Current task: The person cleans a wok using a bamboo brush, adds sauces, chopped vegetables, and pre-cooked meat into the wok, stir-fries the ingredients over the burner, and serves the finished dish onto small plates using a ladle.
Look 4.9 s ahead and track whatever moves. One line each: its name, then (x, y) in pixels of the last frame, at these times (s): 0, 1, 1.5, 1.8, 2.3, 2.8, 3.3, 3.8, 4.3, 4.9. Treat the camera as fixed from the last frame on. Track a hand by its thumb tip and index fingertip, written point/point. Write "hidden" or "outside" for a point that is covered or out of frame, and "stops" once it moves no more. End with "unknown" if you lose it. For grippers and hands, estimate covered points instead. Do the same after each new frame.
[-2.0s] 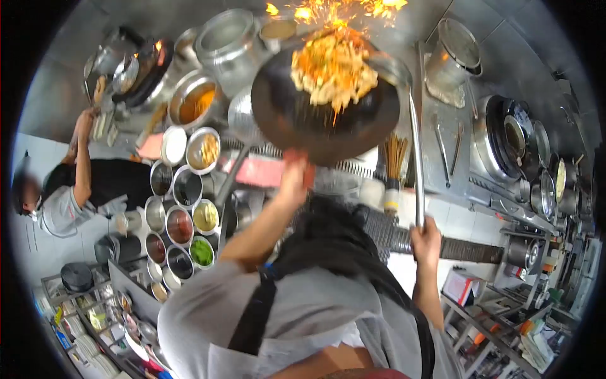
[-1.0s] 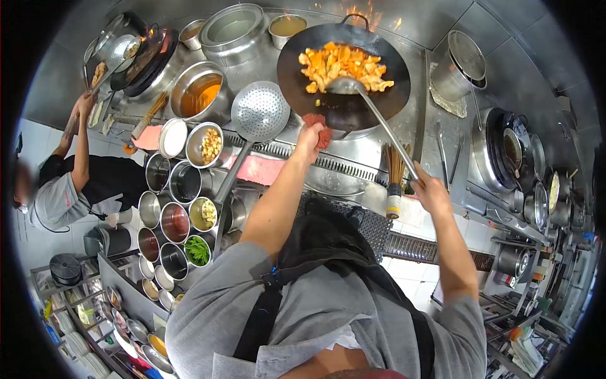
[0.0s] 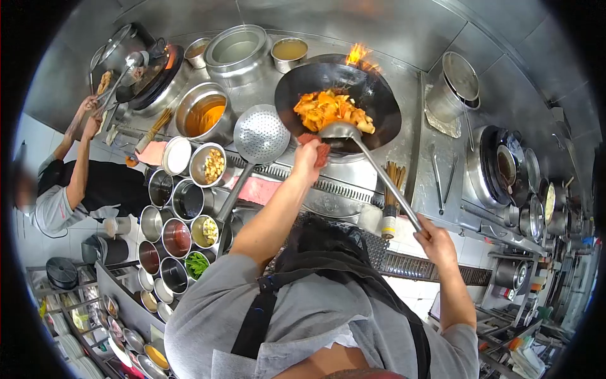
black wok: (338, 106) (339, 93) (339, 91) (338, 92) (334, 110) (334, 117) (337, 116) (339, 108) (340, 105) (333, 129)
long steel ladle with wooden handle: (379, 171) (404, 124) (366, 95) (364, 115) (394, 178) (391, 166) (373, 147) (374, 150) (398, 147) (417, 165)
red cloth: (315, 149) (316, 142) (316, 141) (316, 140) (313, 164) (304, 169) (309, 179) (312, 169) (311, 158) (300, 204)
orange stir-fried meat and vegetables: (331, 111) (339, 92) (335, 93) (338, 101) (335, 110) (335, 89) (340, 78) (342, 88) (341, 101) (345, 101)
left hand: (320, 141)/(320, 139) (320, 137)/(321, 134) (320, 137)/(319, 134) (321, 136)/(320, 134) (319, 161)/(317, 155) (308, 167)/(308, 161) (314, 178)/(314, 164) (317, 169)/(315, 159) (316, 156)/(316, 151) (310, 196)/(309, 184)
right hand: (418, 234)/(420, 213) (401, 176)/(411, 161) (379, 139)/(381, 123) (406, 166)/(400, 142) (439, 246)/(440, 222) (420, 232)/(424, 211) (397, 209)/(401, 190) (399, 211)/(401, 191) (392, 224)/(397, 227) (403, 239)/(408, 243)

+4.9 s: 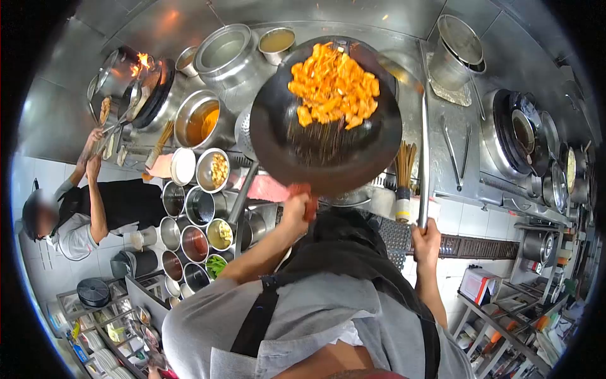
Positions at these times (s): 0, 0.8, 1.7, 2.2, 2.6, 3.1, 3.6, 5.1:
black wok: (326, 117) (335, 92) (340, 83) (346, 84) (339, 81) (327, 117) (327, 124) (322, 110)
long steel ladle with wooden handle: (424, 142) (416, 135) (410, 176) (413, 195) (412, 190) (412, 190) (412, 190) (429, 183)
red cloth: (303, 199) (314, 154) (311, 132) (312, 133) (309, 129) (305, 177) (294, 189) (295, 181)
orange stir-fried meat and vegetables: (333, 85) (335, 86) (337, 87) (347, 90) (340, 88) (328, 106) (332, 86) (329, 86)
left hand: (311, 190)/(310, 177) (316, 151)/(317, 145) (316, 125)/(316, 125) (314, 127)/(311, 127) (313, 123)/(312, 120) (312, 162)/(308, 156) (298, 190)/(299, 174) (301, 175)/(305, 170)
right hand: (414, 225)/(420, 230) (414, 216)/(420, 220) (416, 228)/(421, 226) (416, 262)/(417, 265) (417, 264)/(420, 264) (412, 277)/(414, 278) (370, 228)/(375, 221) (416, 241)/(424, 231)

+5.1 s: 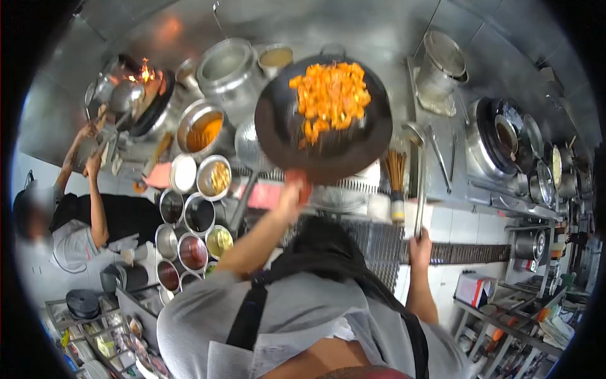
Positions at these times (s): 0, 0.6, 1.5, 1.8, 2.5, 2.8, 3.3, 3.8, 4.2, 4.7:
black wok: (324, 118) (323, 125) (421, 264) (435, 303) (437, 349) (436, 365) (441, 363) (438, 355) (439, 347) (448, 332)
long steel ladle with wooden handle: (421, 185) (430, 187) (424, 314) (421, 352) outside outside outside outside outside outside
red cloth: (298, 185) (296, 194) (362, 278) (385, 290) (420, 317) (423, 337) (428, 339) (423, 329) (423, 320) (419, 312)
orange stir-fried meat and vegetables: (330, 97) (330, 97) (418, 274) (436, 314) (430, 360) (429, 374) (434, 371) (431, 363) (433, 357) (466, 340)
left hand: (304, 179)/(307, 174) (302, 189)/(305, 181) (364, 286)/(371, 271) (383, 297)/(391, 290) (417, 322)/(422, 320) (419, 341)/(423, 340) (425, 343)/(429, 340) (421, 331)/(422, 329) (421, 323)/(421, 323) (418, 319)/(423, 315)
right hand: (414, 238)/(421, 228) (406, 268)/(410, 266) (413, 357)/(414, 343) outside/(400, 369) outside outside outside outside outside outside

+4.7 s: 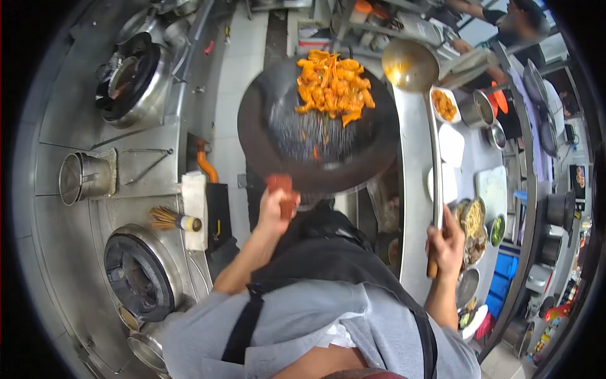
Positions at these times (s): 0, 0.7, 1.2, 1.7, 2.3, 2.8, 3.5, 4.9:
black wok: (318, 124) (280, 95) (312, 142) (375, 122) (351, 128) (317, 116) (274, 101) (382, 136)
long steel ladle with wooden handle: (436, 152) (329, 130) (381, 184) (465, 193) (464, 193) (443, 173) (322, 141) (446, 200)
red cloth: (281, 190) (254, 170) (271, 193) (314, 165) (296, 173) (280, 163) (251, 180) (324, 178)
orange stir-fried meat and vegetables: (333, 86) (274, 84) (314, 141) (379, 121) (353, 127) (318, 114) (273, 83) (386, 135)
left hand: (289, 192)/(289, 178) (259, 174)/(252, 159) (276, 196)/(276, 185) (317, 168)/(320, 168) (300, 175)/(302, 170) (284, 161)/(286, 158) (258, 185)/(251, 167) (330, 183)/(333, 172)
right hand: (431, 230)/(439, 203) (347, 187)/(344, 164) (389, 237)/(388, 217) (460, 244)/(459, 225) (445, 233)/(458, 220) (431, 237)/(438, 219) (332, 199)/(334, 172) (450, 254)/(444, 232)

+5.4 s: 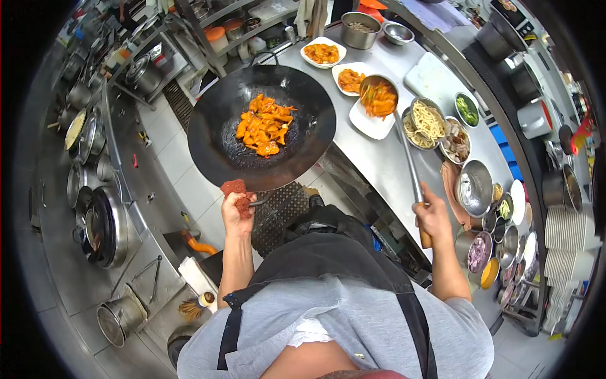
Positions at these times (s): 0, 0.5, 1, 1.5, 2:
black wok: (262, 128) (245, 159) (253, 174) (283, 163) (271, 137)
long steel ladle with wooden handle: (409, 156) (398, 165) (386, 188) (306, 177) (291, 133)
red cloth: (237, 194) (220, 220) (229, 235) (249, 242) (241, 229)
orange stir-fried meat and vegetables: (264, 124) (247, 157) (256, 172) (286, 169) (282, 142)
left hand: (239, 193)/(242, 189) (224, 221)/(224, 213) (232, 234)/(233, 230) (245, 237)/(249, 223) (234, 215)/(242, 210)
right hand: (415, 208)/(420, 186) (392, 221)/(405, 198) (378, 247)/(389, 219) (488, 255)/(490, 249) (569, 290)/(571, 293)

